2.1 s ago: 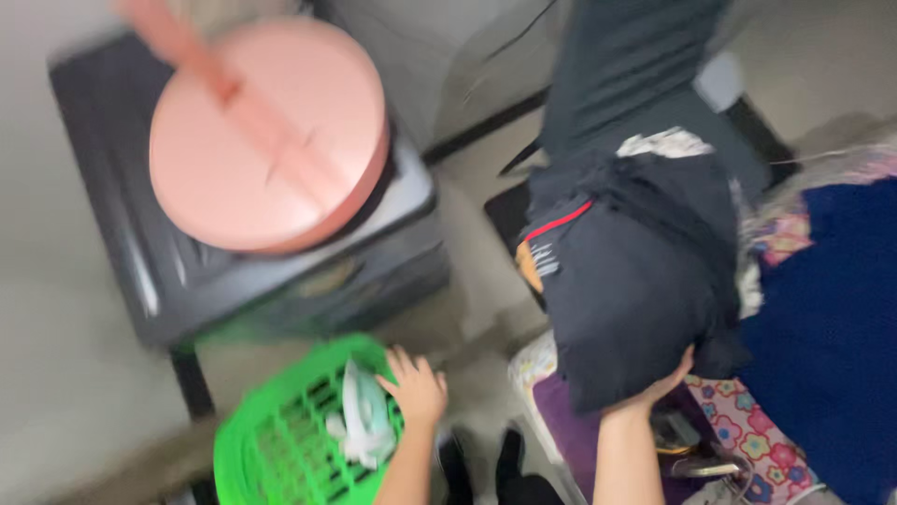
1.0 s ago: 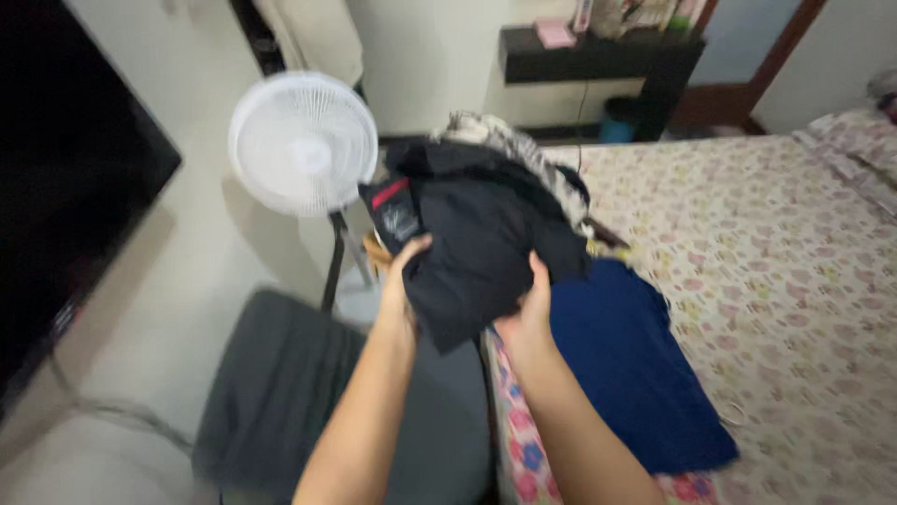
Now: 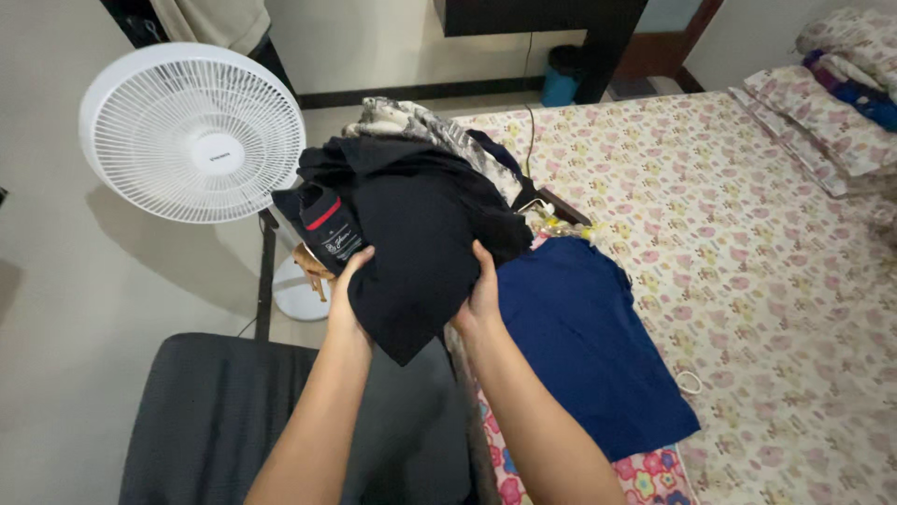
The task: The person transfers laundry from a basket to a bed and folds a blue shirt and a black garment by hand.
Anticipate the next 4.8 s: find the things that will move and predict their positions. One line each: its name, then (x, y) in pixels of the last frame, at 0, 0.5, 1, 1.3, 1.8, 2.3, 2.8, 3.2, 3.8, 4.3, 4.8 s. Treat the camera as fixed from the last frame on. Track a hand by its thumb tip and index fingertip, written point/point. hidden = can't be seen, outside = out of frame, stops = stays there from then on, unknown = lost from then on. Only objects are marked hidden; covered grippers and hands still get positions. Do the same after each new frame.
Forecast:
pile of mostly black clothes: (406, 224) (501, 251) (712, 241) (627, 225) (484, 254) (477, 163) (485, 179) stops
blue T-shirt: (589, 344) (589, 344) (589, 344) (589, 344) (589, 344) (589, 344) (589, 344) (589, 344) (589, 344) (569, 342) (597, 334)
left hand: (368, 251)/(380, 250) (463, 260)/(475, 266) (651, 211)/(686, 233) (589, 214)/(596, 223) (465, 250)/(472, 253) (449, 166)/(453, 164) (470, 192)/(448, 195) (481, 259)/(481, 247) (498, 371)/(518, 343) (495, 325)/(499, 321) (525, 226)/(530, 229)
right hand: (478, 246)/(446, 238) (556, 269)/(519, 259) (749, 289)/(719, 266) (654, 274)/(641, 258) (512, 297)/(505, 287) (504, 199)/(498, 195) (502, 224)/(520, 227) (539, 301)/(561, 300) (530, 430)/(564, 432) (561, 477)/(567, 476) (641, 481)/(660, 472)

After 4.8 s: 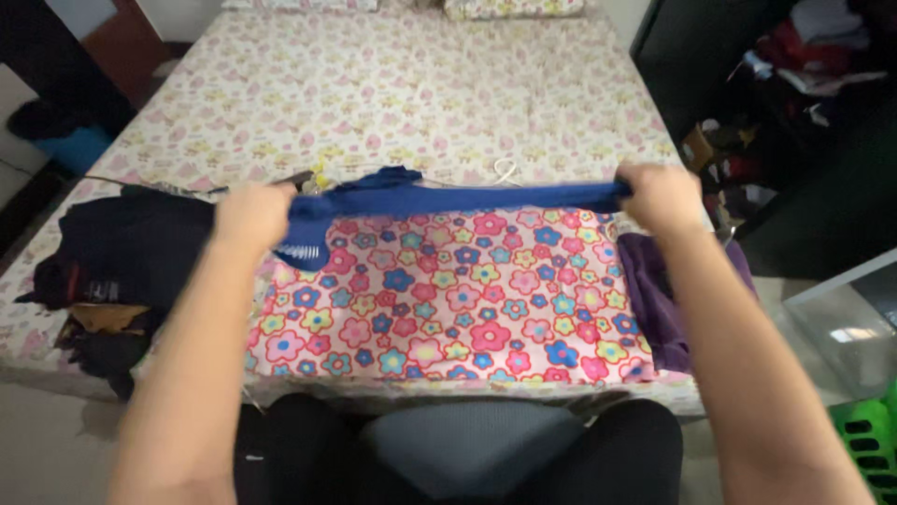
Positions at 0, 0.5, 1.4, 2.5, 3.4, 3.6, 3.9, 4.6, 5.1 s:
blue T-shirt: (448, 199) (443, 106) (452, 27) (442, 264) (449, 238) (450, 238) (442, 237) (453, 261) (452, 265)
left hand: (278, 207)/(284, 203) outside outside (325, 384)/(328, 363) (334, 289)/(309, 289) (312, 305)/(304, 305) (288, 284)/(284, 284) (297, 331)/(290, 333) (296, 331)/(281, 335)
right hand: (626, 201)/(621, 180) (804, 10)/outside outside (605, 348)/(591, 332) (571, 292)/(575, 291) (589, 280)/(584, 281) (580, 286)/(600, 286) (595, 319)/(608, 305) (580, 320)/(611, 309)

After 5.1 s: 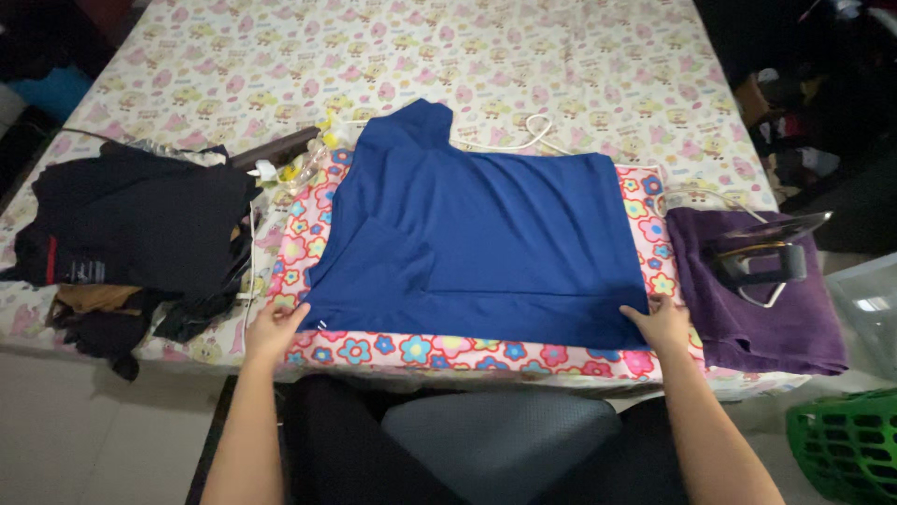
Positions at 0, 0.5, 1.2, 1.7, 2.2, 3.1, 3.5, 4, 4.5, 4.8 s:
left hand: (306, 311)/(290, 314) (301, 319)/(294, 301) (383, 276)/(369, 256) (383, 281)/(377, 278) (323, 279)/(354, 289) (334, 263)/(329, 260) (377, 286)/(389, 267) (366, 274)/(369, 269) (347, 283)/(318, 262) (305, 302)/(287, 299)
right hand: (617, 306)/(652, 294) (625, 304)/(669, 286) (415, 262)/(417, 239) (415, 265)/(419, 245) (405, 334)/(379, 333) (414, 280)/(420, 267) (526, 276)/(528, 273) (626, 308)/(628, 294) (582, 315)/(598, 278) (584, 344)/(591, 298)

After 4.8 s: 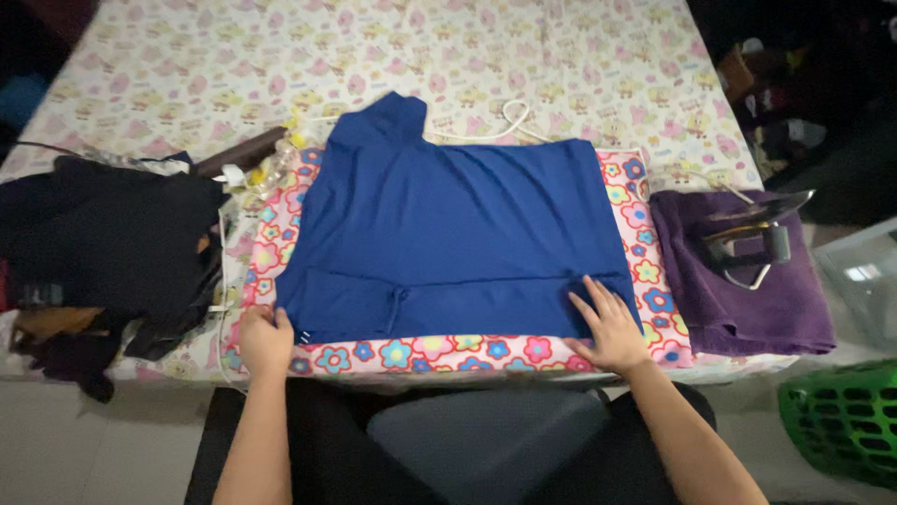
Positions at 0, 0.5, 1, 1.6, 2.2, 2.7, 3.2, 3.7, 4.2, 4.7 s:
blue T-shirt: (460, 236) (452, 241) (454, 245) (459, 243) (463, 241) (462, 249) (471, 249) (465, 243) (460, 277) (463, 279)
left hand: (283, 311)/(264, 308) (270, 327)/(256, 317) (265, 339)/(265, 332) (287, 274)/(275, 266) (312, 210)/(300, 198) (301, 197)/(287, 185) (331, 175)/(323, 157) (327, 143)/(322, 139) (296, 234)/(290, 223) (295, 207)/(286, 194)
right hand: (569, 339)/(574, 291) (632, 329)/(623, 308) (637, 335)/(633, 333) (608, 264)/(613, 248) (603, 223)/(612, 206) (606, 173)/(619, 169) (605, 158)/(623, 141) (607, 155)/(610, 143) (632, 217)/(629, 216) (599, 212)/(593, 188)

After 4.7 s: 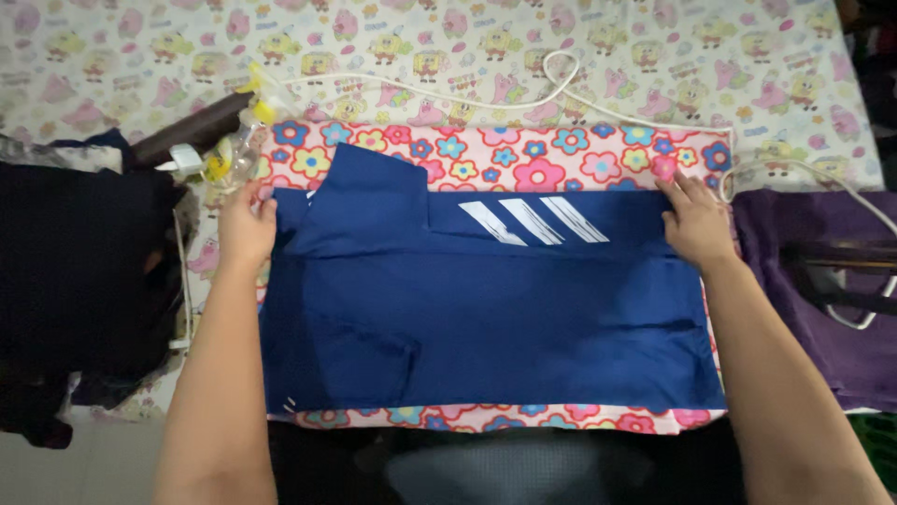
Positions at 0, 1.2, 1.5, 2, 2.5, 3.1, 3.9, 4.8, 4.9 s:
blue T-shirt: (488, 297) (500, 300) (493, 295) (501, 293) (496, 294) (488, 289) (467, 300) (426, 284) (430, 282)
left hand: (273, 202)/(260, 185) (357, 161)/(335, 152) (324, 298)/(314, 281) (305, 220)/(297, 213) (321, 222)/(303, 193) (281, 228)/(247, 219) (510, 222)/(509, 210) (672, 231)/(653, 219) (670, 196)/(663, 186)
right hand: (664, 213)/(661, 180) (405, 184)/(418, 175) (425, 283)/(403, 252) (403, 221)/(410, 206) (404, 229)/(402, 194) (662, 212)/(695, 189) (669, 261)/(702, 279) (674, 331)/(677, 316) (663, 333)/(671, 301)

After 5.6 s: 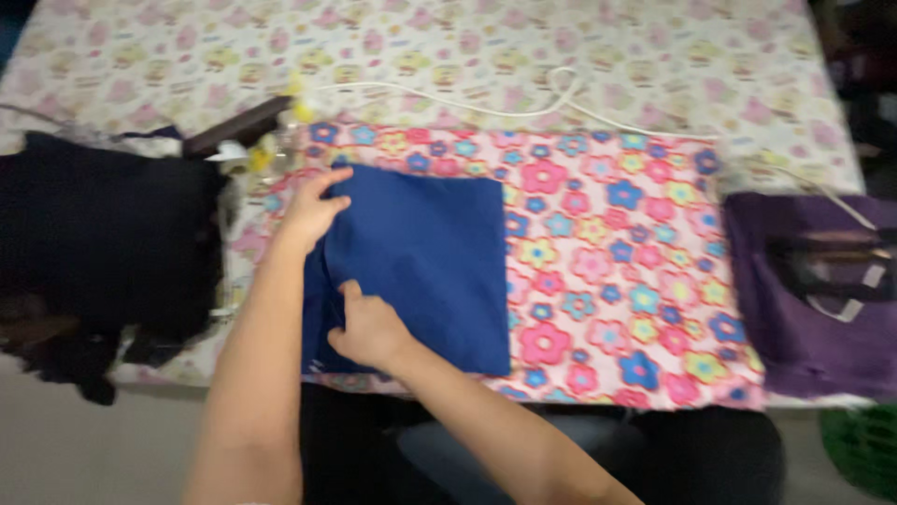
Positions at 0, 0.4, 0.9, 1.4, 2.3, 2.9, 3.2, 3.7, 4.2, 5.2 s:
blue T-shirt: (413, 274) (411, 284) (421, 275) (414, 275) (500, 193) (506, 269) (506, 269) (507, 277) (509, 277) (581, 197)
left hand: (349, 203)/(350, 174) (318, 222)/(316, 191) (331, 200)/(292, 182) (312, 204)/(311, 169) (333, 189)/(309, 141) (399, 148)/(377, 124) (422, 255)/(394, 252) (423, 303)/(388, 293) (415, 281)/(397, 288) (479, 133)/(485, 137)
right hand: (340, 331)/(351, 288) (282, 347)/(287, 312) (306, 370)/(305, 341) (319, 346)/(322, 333) (709, 137)/(683, 124) (641, 163)/(682, 143) (564, 249)/(601, 229) (602, 300)/(627, 297) (589, 294)/(618, 292) (682, 175)/(673, 179)

